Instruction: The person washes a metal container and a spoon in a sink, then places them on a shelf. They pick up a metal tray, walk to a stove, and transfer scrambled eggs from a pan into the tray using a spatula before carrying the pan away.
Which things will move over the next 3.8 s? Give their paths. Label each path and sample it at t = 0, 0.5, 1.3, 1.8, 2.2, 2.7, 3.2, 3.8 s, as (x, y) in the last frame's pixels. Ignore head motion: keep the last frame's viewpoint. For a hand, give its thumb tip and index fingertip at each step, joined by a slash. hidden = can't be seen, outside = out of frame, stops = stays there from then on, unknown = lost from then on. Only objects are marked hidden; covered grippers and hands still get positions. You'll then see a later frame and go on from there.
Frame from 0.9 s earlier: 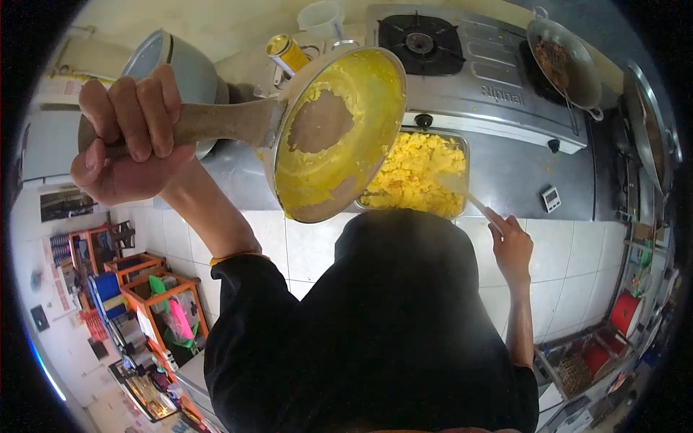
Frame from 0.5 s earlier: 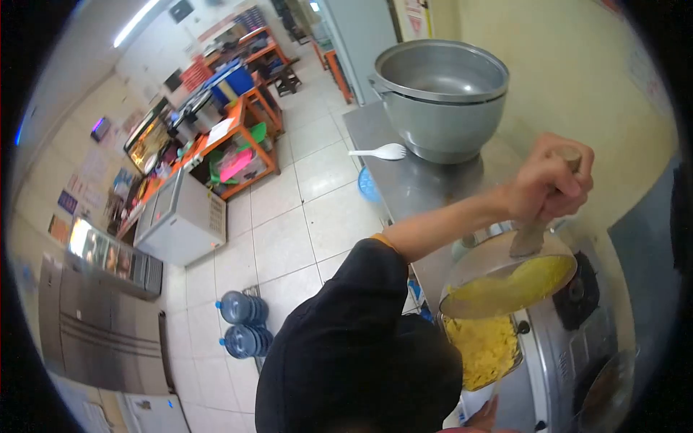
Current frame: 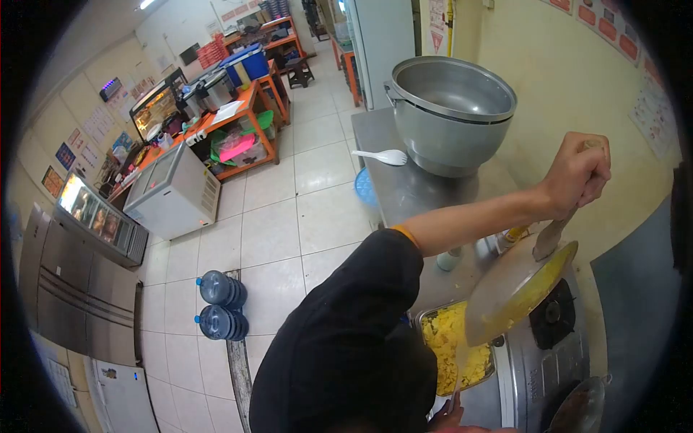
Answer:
frying pan with wooden handle: (522, 287) (590, 293) (577, 306) (566, 305) stops
cream spatula: (459, 373) (506, 407) (517, 407) (558, 332) (561, 316) stops
metal tray of scrambled eggs: (455, 349) (455, 349) (455, 349) (455, 349) (460, 343) (453, 337) (458, 333) (457, 339)
left hand: (604, 164)/(597, 174) (644, 166)/(635, 178) (522, 246)/(521, 255) (511, 284)/(514, 288) (448, 306)/(445, 303) (459, 293)/(448, 298) (457, 287)/(448, 293) (455, 295)/(444, 299)
right hand: (451, 400)/(462, 393) outside (488, 432)/(498, 432) (556, 358)/(565, 352) (470, 383)/(467, 381) (465, 384)/(462, 378) (476, 378)/(468, 373) (464, 385)/(459, 378)

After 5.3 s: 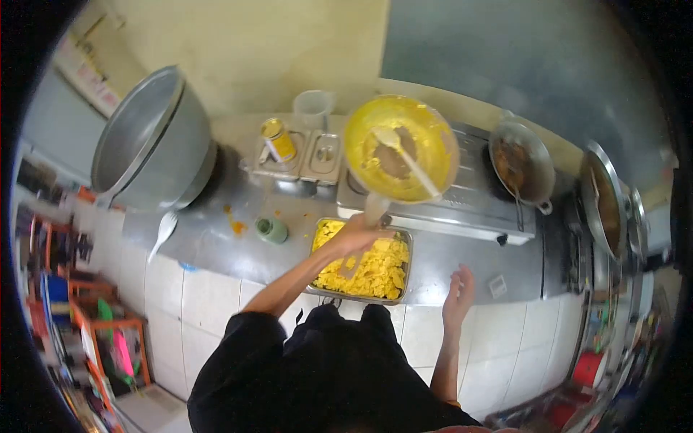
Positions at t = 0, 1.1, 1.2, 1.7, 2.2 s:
frying pan with wooden handle: (400, 149) outside outside outside outside
cream spatula: (407, 160) outside outside outside outside
left hand: (395, 230)/(378, 231) outside outside outside outside
right hand: (457, 275)/(462, 265) outside outside outside outside

